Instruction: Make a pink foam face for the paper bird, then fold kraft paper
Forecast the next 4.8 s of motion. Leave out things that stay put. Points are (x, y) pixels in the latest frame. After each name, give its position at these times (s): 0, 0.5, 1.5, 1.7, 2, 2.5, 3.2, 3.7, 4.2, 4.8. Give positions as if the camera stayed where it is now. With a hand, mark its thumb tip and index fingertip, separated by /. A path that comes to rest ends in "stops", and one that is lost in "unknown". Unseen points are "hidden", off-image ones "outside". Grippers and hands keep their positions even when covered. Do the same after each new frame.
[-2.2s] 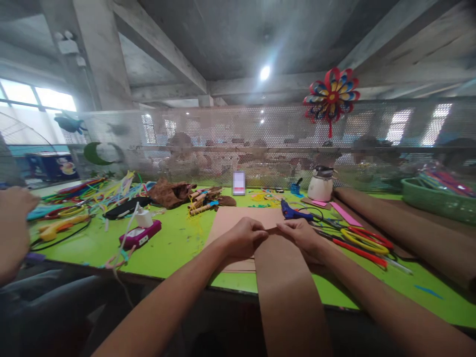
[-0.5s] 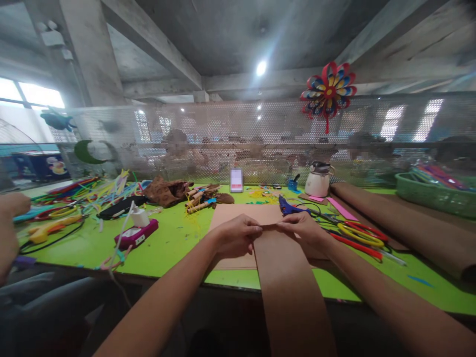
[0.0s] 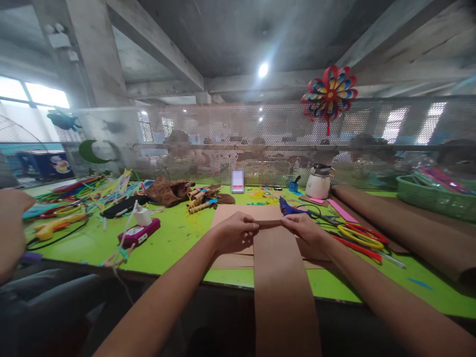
long brown kraft paper strip: (283, 288) (282, 291) (271, 291) (260, 297) (290, 290) (278, 293) (272, 306) (274, 310) (278, 308) (275, 293)
left hand: (263, 226)/(259, 233) (264, 230)/(254, 235) (268, 236)/(270, 238) (271, 242)/(273, 245) unknown
right hand: (280, 221)/(288, 231) (279, 226)/(280, 235) (283, 238)/(270, 231) (281, 244)/(274, 242) (277, 230)/(277, 240) (272, 237)/(272, 241) (272, 238)/(274, 245) (280, 249)/(280, 248) (275, 238)/(279, 240) (278, 243)/(280, 244)

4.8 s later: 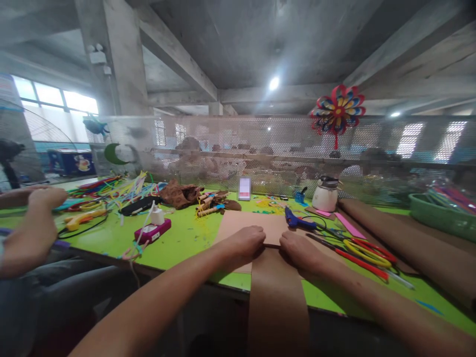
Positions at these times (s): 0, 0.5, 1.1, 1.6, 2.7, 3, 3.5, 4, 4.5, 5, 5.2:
long brown kraft paper strip: (277, 300) (279, 292) (281, 303) (280, 301) (285, 297) (286, 302) (291, 298) (297, 289) (278, 287) (325, 295) (318, 305)
left hand: (263, 246)/(259, 247) (259, 243)/(259, 248) (257, 245)/(257, 248) (268, 232)/(259, 243) (274, 239)/(273, 247) (270, 241)/(267, 249) (267, 237)/(259, 244) (272, 241)/(271, 246) (269, 227)/(270, 232) (267, 241)/(269, 245) (261, 240)/(264, 244)
right hand: (282, 251)/(284, 252) (285, 257)/(281, 252) (285, 254)/(283, 254) (288, 249)/(285, 250) (274, 239)/(281, 248) (279, 239)/(284, 249) (284, 231)/(288, 237) (290, 239)/(279, 229) (283, 236)/(279, 239) (275, 242)/(276, 247) (278, 244)/(278, 247)

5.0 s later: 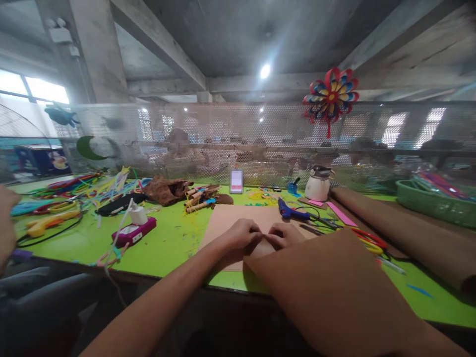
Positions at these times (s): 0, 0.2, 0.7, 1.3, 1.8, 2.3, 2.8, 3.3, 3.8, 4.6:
long brown kraft paper strip: (320, 288) (313, 299) (316, 278) (316, 299) (280, 302) (270, 277) (268, 277) (265, 278) (267, 281) (269, 281)
left hand: (260, 236)/(262, 240) (254, 235)/(257, 238) (262, 240)/(264, 242) (253, 239)/(256, 241) (251, 243)/(253, 247) (253, 226)/(250, 239) (260, 239)/(253, 242) (261, 237)/(251, 241) (264, 241)/(256, 246) (266, 237)/(263, 244)
right hand: (268, 237)/(270, 241) (271, 238)/(271, 241) (268, 241)/(269, 242) (278, 242)/(279, 246) (280, 246)/(279, 249) (280, 239)/(274, 240) (272, 235)/(272, 241) (272, 235)/(271, 241) (267, 237)/(274, 247) (267, 236)/(275, 246)

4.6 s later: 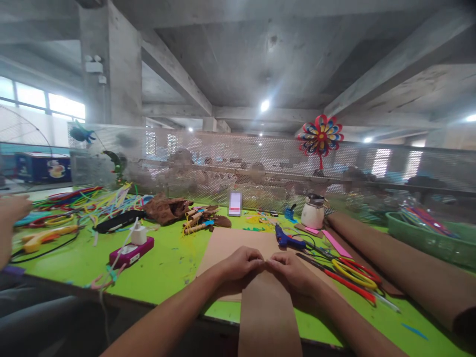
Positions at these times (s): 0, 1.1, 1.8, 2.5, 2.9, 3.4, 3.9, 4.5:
long brown kraft paper strip: (268, 313) (272, 320) (266, 318) (266, 316) (267, 318) (278, 317) (280, 318) (293, 335)
left hand: (266, 264)/(262, 272) (267, 271)/(259, 279) (264, 269)/(250, 273) (259, 261)/(246, 267) (257, 265)/(247, 268) (263, 274)/(262, 281) (260, 247)/(263, 258) (263, 272)/(262, 271)
right hand: (267, 263)/(275, 274) (266, 271)/(271, 280) (267, 267)/(278, 277) (274, 260)/(278, 266) (277, 260)/(281, 273) (277, 283)/(270, 275) (271, 270)/(270, 276) (265, 269)/(265, 275)

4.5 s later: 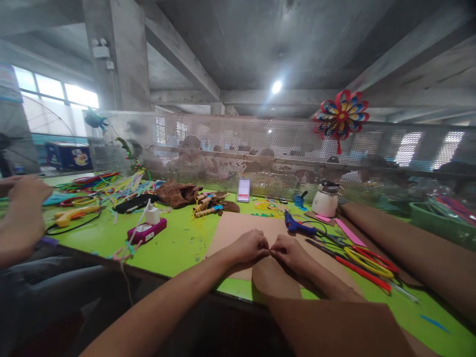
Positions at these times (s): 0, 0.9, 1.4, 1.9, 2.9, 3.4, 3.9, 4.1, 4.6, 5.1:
long brown kraft paper strip: (297, 312) (308, 307) (282, 242) (321, 300) (282, 308) (304, 313) (315, 307) (319, 305) (304, 305) (295, 316)
left hand: (270, 254)/(269, 253) (263, 251)/(265, 255) (262, 252)/(276, 243) (253, 256)/(262, 258) (274, 250)/(262, 257) (275, 253)/(274, 257) (265, 253)/(259, 259) (266, 253)/(264, 258) (271, 255)/(270, 259) (269, 256)/(271, 258)

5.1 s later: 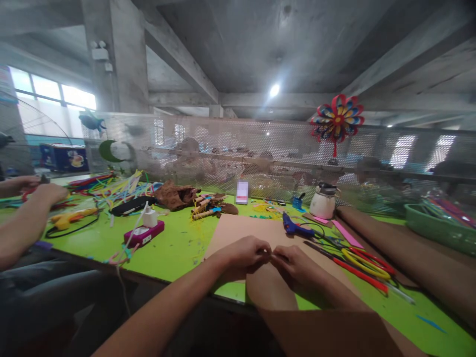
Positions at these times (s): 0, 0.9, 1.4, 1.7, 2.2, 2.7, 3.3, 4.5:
long brown kraft paper strip: (294, 319) (285, 310) (282, 303) (286, 303) (275, 303) (284, 303) (289, 305) (265, 302)
left hand: (268, 258)/(270, 261) (267, 252)/(257, 258) (266, 250)/(258, 255) (265, 250)/(259, 257) (263, 247)/(264, 243) (260, 256)/(263, 256) (269, 266)/(270, 265) (265, 251)/(263, 256)
right hand: (272, 257)/(277, 266) (279, 252)/(285, 263) (283, 247)/(290, 256) (285, 246)/(292, 254) (283, 249)/(292, 257) (283, 250)/(290, 255) (286, 269)/(272, 257) (268, 256)/(273, 259)

